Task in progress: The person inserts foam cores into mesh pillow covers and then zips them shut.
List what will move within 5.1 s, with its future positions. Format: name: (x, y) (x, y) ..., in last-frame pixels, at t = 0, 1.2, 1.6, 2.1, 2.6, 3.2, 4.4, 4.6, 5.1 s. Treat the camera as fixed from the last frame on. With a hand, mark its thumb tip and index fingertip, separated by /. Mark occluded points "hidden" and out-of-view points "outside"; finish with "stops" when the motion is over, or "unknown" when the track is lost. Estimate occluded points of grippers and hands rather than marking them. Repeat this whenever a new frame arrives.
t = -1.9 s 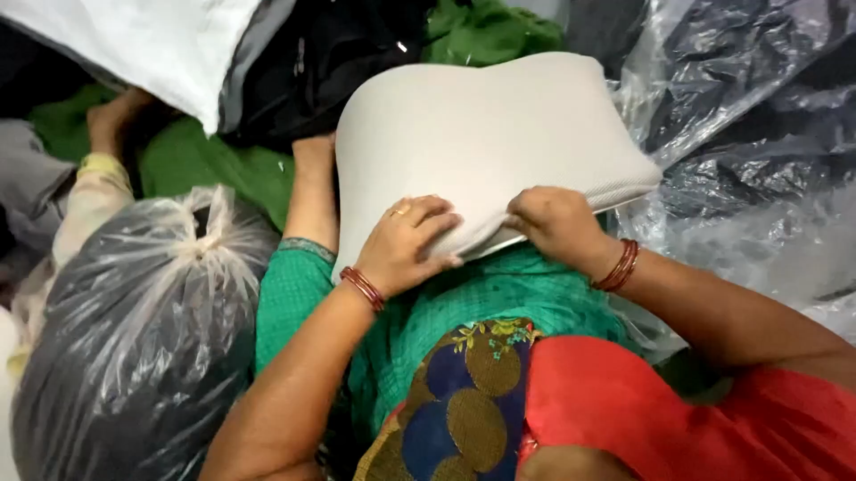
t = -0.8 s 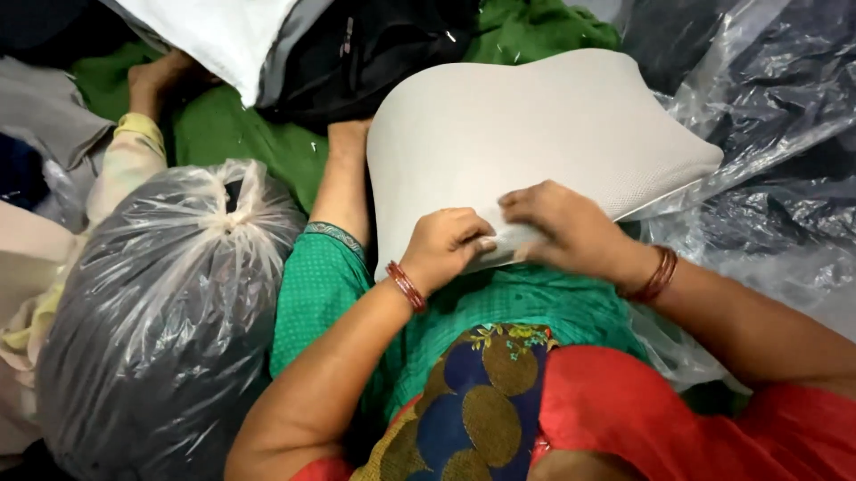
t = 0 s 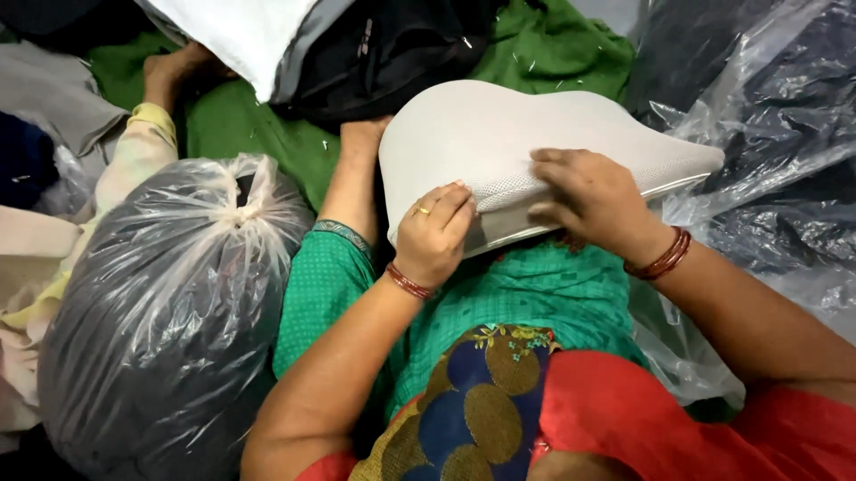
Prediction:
beige mesh-covered foam pillow: (515, 158) (529, 158) (521, 180) (530, 206) (514, 205) (524, 186) (554, 164) (558, 168) (561, 156)
left hand: (467, 218)/(472, 199) (494, 194)/(506, 170) (497, 171)/(502, 153) (491, 165)/(491, 149) (448, 198)/(443, 172) (392, 243)/(399, 224) (486, 190)/(495, 179) (501, 191)/(495, 182) (517, 177)/(522, 166)
right hand: (534, 210)/(537, 170) (557, 185)/(541, 166) (558, 162)/(537, 144) (585, 133)/(575, 113) (626, 166)/(620, 157) (689, 202)/(673, 177) (566, 173)/(571, 145) (560, 170)/(568, 153) (555, 174)/(566, 158)

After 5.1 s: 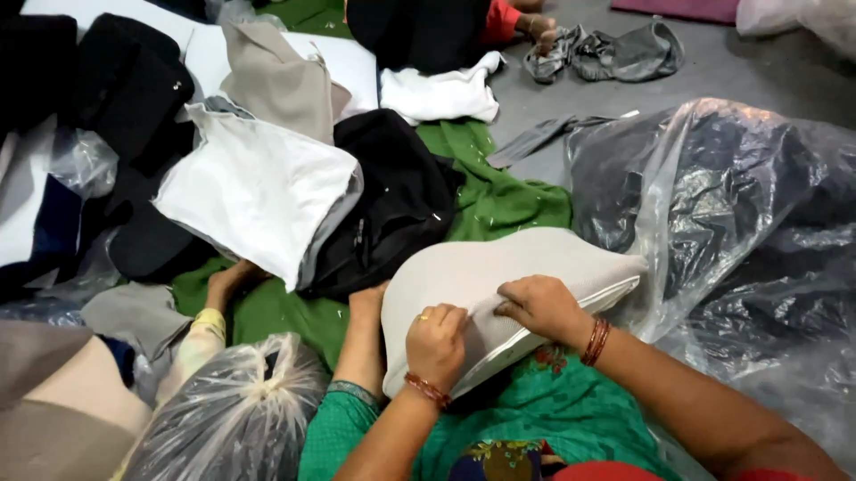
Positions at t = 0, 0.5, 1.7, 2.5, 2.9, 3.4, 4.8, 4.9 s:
beige mesh-covered foam pillow: (495, 297) (500, 291) (491, 301) (492, 309) (489, 314) (501, 319) (460, 282) (462, 258)
left hand: (462, 321)/(464, 311) (469, 364)/(471, 364) (452, 336)/(447, 336) (485, 333)/(490, 308) (479, 323)/(489, 310) (465, 309)/(466, 294) (324, 359)/(343, 340) (295, 354)/(322, 334)
right hand: (496, 311)/(503, 295) (478, 360)/(484, 348) (479, 343)/(477, 337) (506, 309)/(486, 295) (526, 276)/(511, 260) (536, 256)/(525, 242) (639, 220)/(628, 208) (649, 191)/(646, 180)

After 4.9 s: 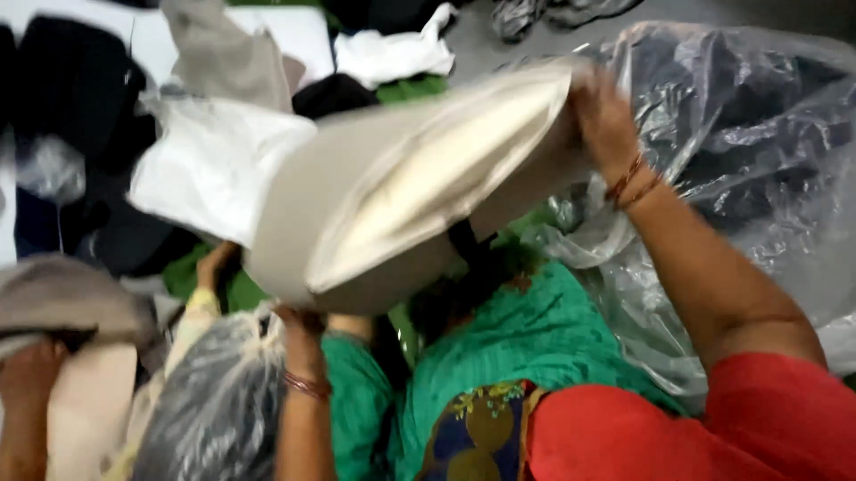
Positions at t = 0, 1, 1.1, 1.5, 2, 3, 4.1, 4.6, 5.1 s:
beige mesh-covered foam pillow: (421, 194) (407, 284) (399, 288) (388, 283) (403, 238) (403, 224) (423, 224) (429, 229) (414, 233)
left hand: (284, 309)/(309, 292) (324, 299)/(292, 256) (345, 291)/(307, 247) (297, 256)/(286, 263) (400, 223)/(389, 235) (423, 219)/(414, 229) (438, 235)/(447, 194) (446, 227)/(451, 198) (425, 221)/(416, 223)
right hand: (581, 96)/(581, 88) (562, 141)/(559, 150) (554, 144)/(550, 150) (517, 126)/(518, 124) (413, 215)/(405, 189) (401, 237)/(393, 217) (470, 194)/(456, 183) (457, 207)/(449, 196) (452, 227)/(447, 205)

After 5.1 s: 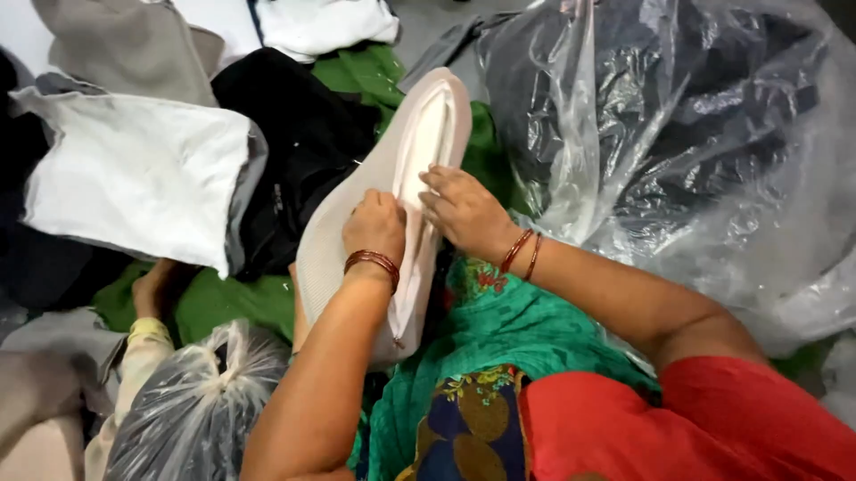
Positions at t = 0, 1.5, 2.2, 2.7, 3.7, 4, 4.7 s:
beige mesh-covered foam pillow: (388, 220) (409, 204) (398, 194) (396, 196) (360, 192) (363, 192) (358, 187)
large clear plastic bag of dark covers: (662, 140) (690, 157) (680, 141) (682, 150) (591, 116) stops
left hand: (398, 206)/(389, 207) (430, 204)/(415, 211) (425, 211)/(412, 203) (421, 218)/(410, 204) (354, 275)/(333, 248) (375, 255)/(350, 246) (384, 248)/(373, 254)
right hand: (431, 213)/(425, 189) (622, 178)/(653, 149) (626, 198)/(641, 164) (662, 189)/(659, 168) (394, 246)/(366, 230) (402, 252)/(371, 237) (397, 248)/(383, 233)

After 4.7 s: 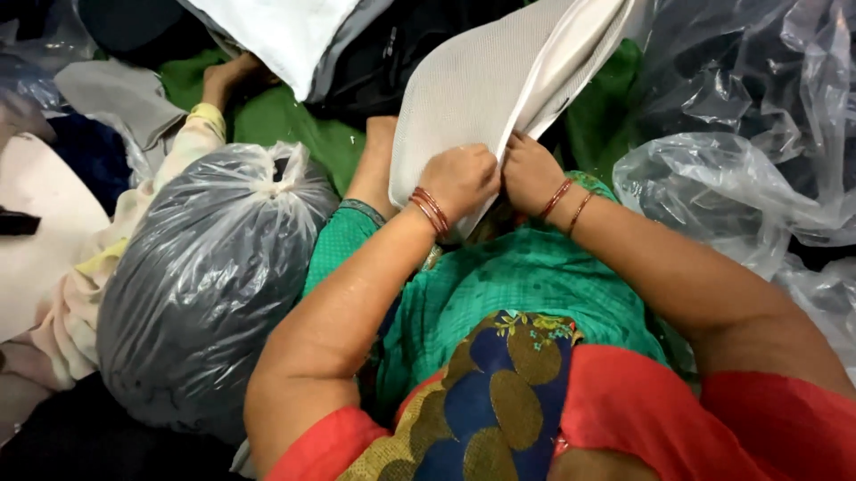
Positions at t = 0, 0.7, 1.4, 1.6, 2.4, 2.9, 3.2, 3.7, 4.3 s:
beige mesh-covered foam pillow: (498, 100) (507, 101) (512, 101) (516, 102) (518, 108) (520, 109) (517, 127) stops
left hand: (497, 171)/(483, 173) (456, 211)/(465, 163) (471, 191)/(472, 181) (470, 199)/(471, 188) (441, 210)/(447, 197) (524, 171)/(519, 137) (521, 156)/(517, 145) (498, 170)/(504, 162) (513, 170)/(509, 165)
right hand: (499, 179)/(491, 159) (471, 199)/(481, 174) (481, 196)/(491, 191) (477, 201)/(489, 197) (536, 128)/(554, 128) (538, 140)/(550, 143) (536, 158)/(543, 158) (539, 155)/(542, 141) (553, 166)/(548, 151)

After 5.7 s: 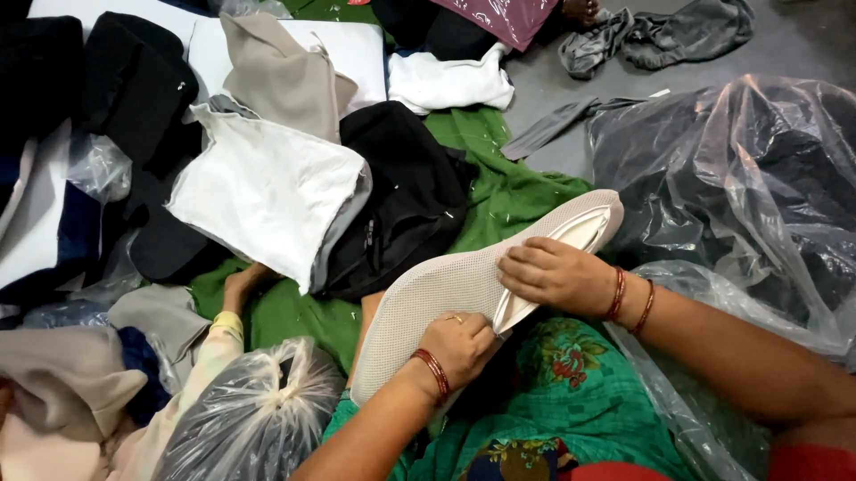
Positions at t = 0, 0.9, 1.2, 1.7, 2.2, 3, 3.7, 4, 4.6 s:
beige mesh-covered foam pillow: (479, 294) (478, 298) (484, 299) (477, 287) (473, 284) (469, 288) (474, 282) (483, 279) (483, 274)
left hand: (495, 345)/(485, 343) (478, 324)/(478, 317) (482, 344)/(483, 332) (500, 335)/(491, 333) (496, 333)/(488, 328) (489, 327)/(480, 323) (486, 313)/(474, 312) (495, 321)/(486, 320) (503, 319)/(497, 314)
right hand: (530, 291)/(502, 275) (515, 322)/(519, 308) (535, 314)/(522, 297) (547, 291)/(532, 257) (547, 273)/(527, 238) (533, 264)/(508, 245) (540, 280)/(530, 268) (536, 267)/(526, 259) (513, 324)/(514, 311)

